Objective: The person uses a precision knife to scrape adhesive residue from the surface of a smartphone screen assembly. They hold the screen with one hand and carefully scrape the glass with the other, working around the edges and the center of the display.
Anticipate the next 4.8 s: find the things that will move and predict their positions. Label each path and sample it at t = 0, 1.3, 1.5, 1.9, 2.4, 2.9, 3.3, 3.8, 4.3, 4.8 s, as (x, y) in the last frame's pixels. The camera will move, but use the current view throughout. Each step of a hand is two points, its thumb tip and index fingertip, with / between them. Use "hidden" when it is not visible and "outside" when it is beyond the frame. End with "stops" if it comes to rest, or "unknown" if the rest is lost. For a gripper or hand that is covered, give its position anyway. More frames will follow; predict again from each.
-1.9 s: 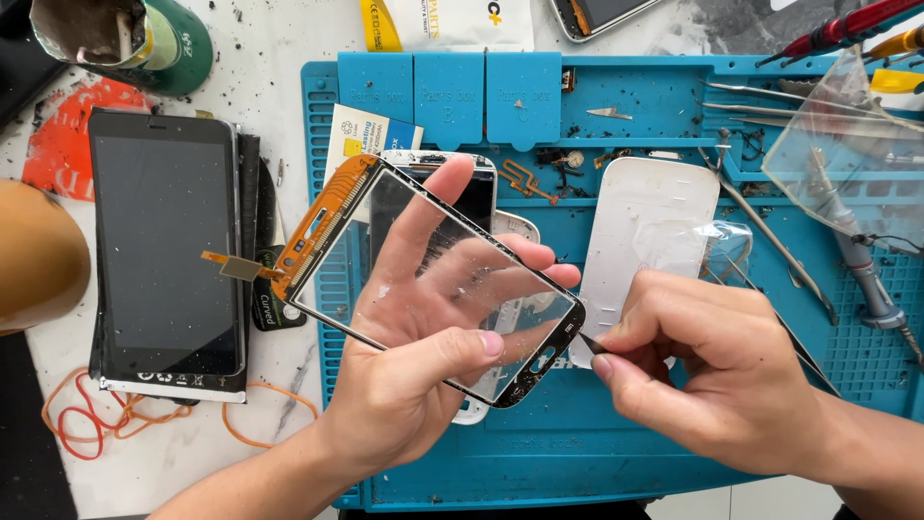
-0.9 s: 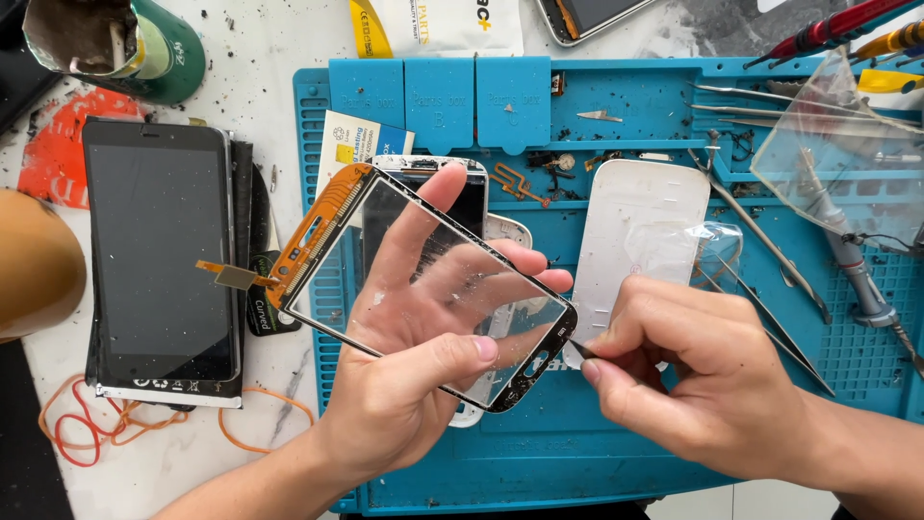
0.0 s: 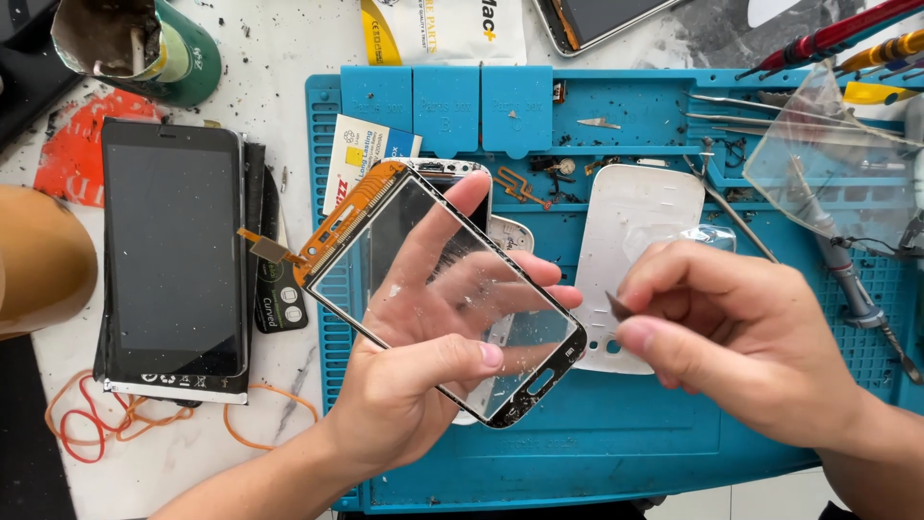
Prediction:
clear phone touchscreen glass with orange flex cable: (442, 295) (457, 309) (456, 298) (503, 244) (505, 242) (505, 247) (506, 248) (503, 249) (508, 253) (511, 246)
precision knife with metal handle: (624, 313) (646, 298) (643, 303) (620, 329) (585, 321) (577, 321) (584, 325) (581, 323) (579, 328) (571, 333)
left hand: (503, 353)/(479, 181) (510, 360)/(501, 194) (504, 351)/(498, 191) (507, 314)/(506, 226) (514, 312)/(506, 216) (515, 313)/(503, 221) (515, 309)/(499, 222) (515, 309)/(501, 225) stops
right hand: (627, 334)/(629, 321) (652, 306)/(593, 309) (656, 307)/(582, 303) (641, 342)/(623, 326) (601, 331)/(584, 313) (592, 329)/(578, 316) (596, 332)/(585, 321) (594, 329)/(580, 317) (591, 335)/(577, 322) (589, 342)/(573, 328)

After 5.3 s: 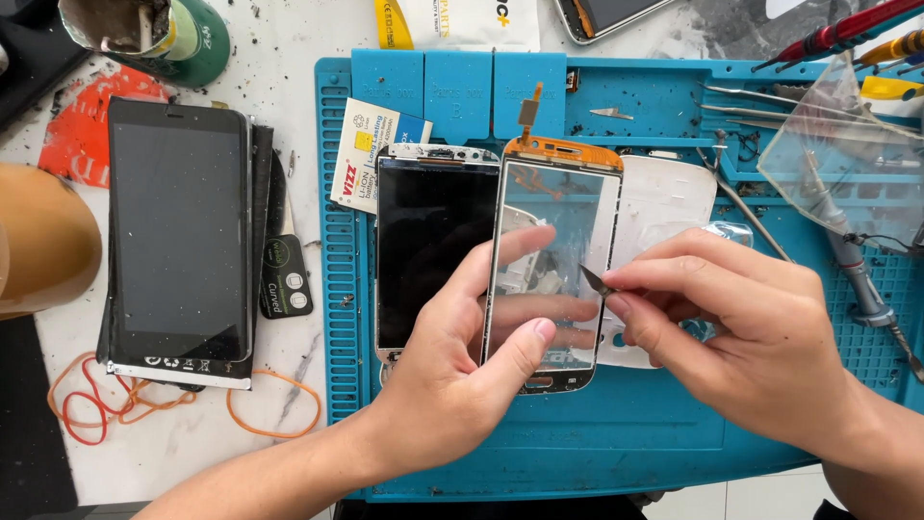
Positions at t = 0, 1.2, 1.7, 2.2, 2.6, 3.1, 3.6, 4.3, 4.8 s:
precision knife with metal handle: (602, 289) (588, 293) (584, 294) (596, 296) (597, 287) (590, 293) (583, 298) (593, 289) (596, 285)
right hand: (618, 300)/(611, 283) (602, 305)/(594, 290) (597, 307)/(589, 292) (609, 308)/(603, 293) (606, 297)/(603, 284) (602, 301)/(595, 289) (598, 308)/(589, 297) (609, 301)/(601, 288) (611, 297)/(604, 284)

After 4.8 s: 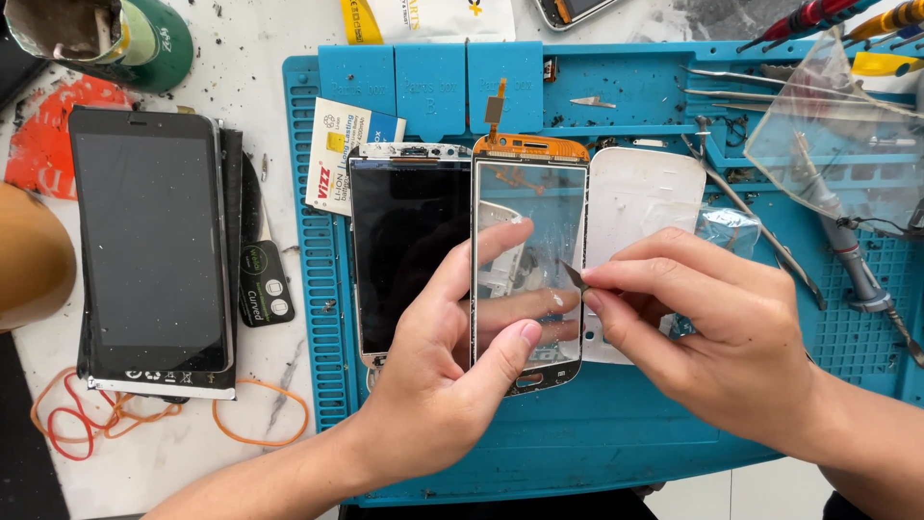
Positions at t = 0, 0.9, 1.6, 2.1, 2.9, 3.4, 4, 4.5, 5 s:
precision knife with metal handle: (580, 282) (590, 279) (566, 307) (595, 292) (564, 303) (559, 312) (554, 321) (570, 325) (615, 290)
right hand: (596, 294)/(588, 281) (604, 290)/(599, 276) (580, 320)/(573, 305) (610, 303)/(604, 288) (576, 315)/(571, 302) (568, 328)/(566, 308) (566, 333)/(565, 323) (584, 342)/(574, 315) (626, 306)/(620, 288)

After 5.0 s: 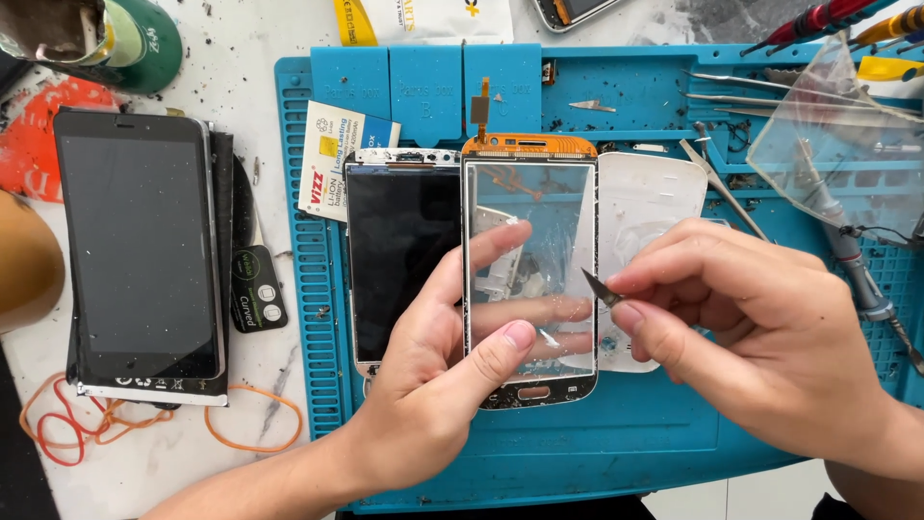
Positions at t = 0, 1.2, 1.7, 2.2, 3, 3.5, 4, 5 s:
clear phone touchscreen glass with orange flex cable: (530, 270) (548, 297) (556, 316) (555, 314) (552, 303) (547, 301) (544, 303) (549, 308)
precision knife with metal handle: (611, 299) (661, 294) (675, 299) (683, 297) (680, 298) (667, 289) (660, 290) (681, 292)
left hand: (523, 333)/(525, 235) (546, 363)/(548, 261) (540, 374)/(558, 280) (538, 368)/(557, 275) (541, 362)/(553, 268) (544, 367)/(552, 267) (547, 373)/(551, 270) (541, 366)/(557, 278)
right hand: (622, 316)/(616, 297) (595, 330)/(637, 181) (620, 316)/(654, 193) (646, 314)/(655, 188) (616, 342)/(663, 194) (599, 353)/(638, 197) (596, 348)/(626, 206) (612, 341)/(639, 207)

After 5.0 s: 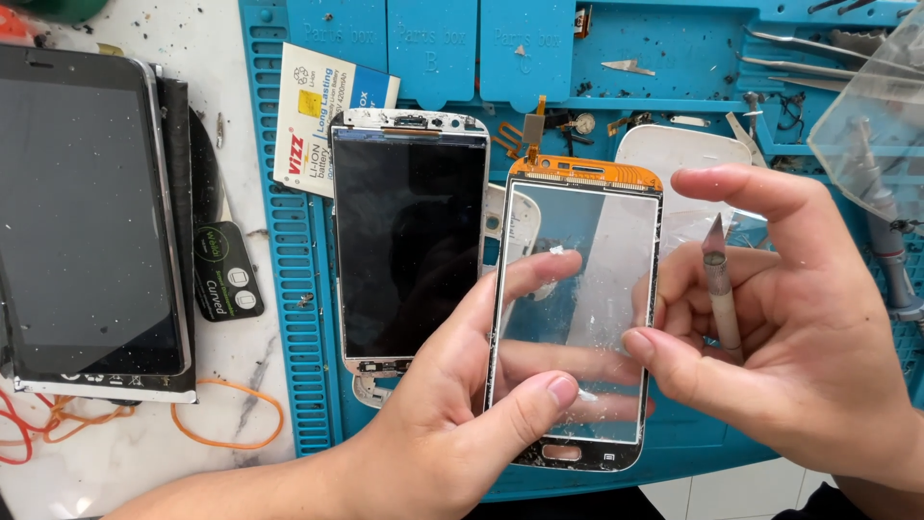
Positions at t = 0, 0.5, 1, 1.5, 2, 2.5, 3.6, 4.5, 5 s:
clear phone touchscreen glass with orange flex cable: (573, 311) (574, 308) (568, 309) (569, 309) (576, 309) (576, 318) (557, 326) (550, 329) (530, 308)
precision knife with metal handle: (722, 295) (705, 293) (702, 293) (707, 289) (748, 294) (745, 293) (734, 311) (706, 296) (769, 289)
left hand: (566, 381)/(579, 273) (567, 387)/(578, 273) (565, 394)/(578, 274) (565, 385)/(577, 274) (569, 382)/(578, 275) (562, 382)/(579, 274) (573, 419)/(583, 365) (573, 412)/(571, 370) (523, 390)/(564, 252)
right hand: (637, 345)/(678, 194) (617, 353)/(664, 201) (615, 346)/(660, 211) (621, 334)/(660, 207) (648, 337)/(680, 185) (646, 335)/(678, 184) (642, 340)/(665, 179) (625, 336)/(643, 195) (758, 299)/(704, 203)

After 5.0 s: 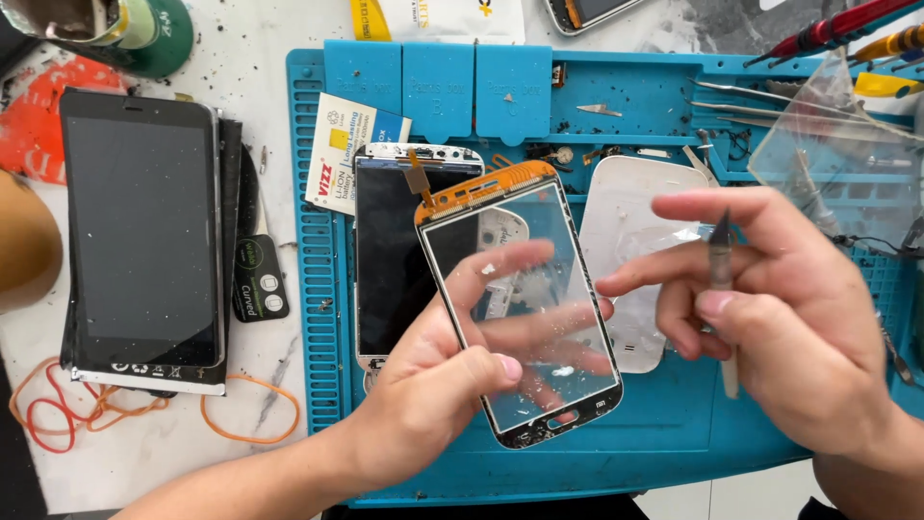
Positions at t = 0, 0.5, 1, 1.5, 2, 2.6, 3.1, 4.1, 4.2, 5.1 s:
clear phone touchscreen glass with orange flex cable: (520, 303) (496, 300) (495, 292) (514, 280) (500, 268) stops
precision knife with metal handle: (720, 287) (699, 269) (571, 343) (581, 316) (561, 308) (548, 322) (546, 333) (560, 328) (559, 330) (548, 365)
left hand: (513, 372)/(548, 258) (485, 354)/(510, 199) (423, 283)/(531, 207) (439, 318)/(544, 232) (427, 260)/(537, 225) (426, 253)/(536, 224) (431, 255)/(534, 226) (442, 260)/(541, 235) (441, 258)/(541, 233) (436, 255)/(535, 227)
right hand: (713, 296)/(664, 218) (694, 268)/(642, 189) (591, 361)/(587, 345) (598, 322)/(598, 313) (575, 314)/(573, 310) (561, 330)/(563, 327) (559, 343)/(562, 334) (565, 334)/(582, 345) (564, 333)/(585, 351) (559, 369)/(572, 373)

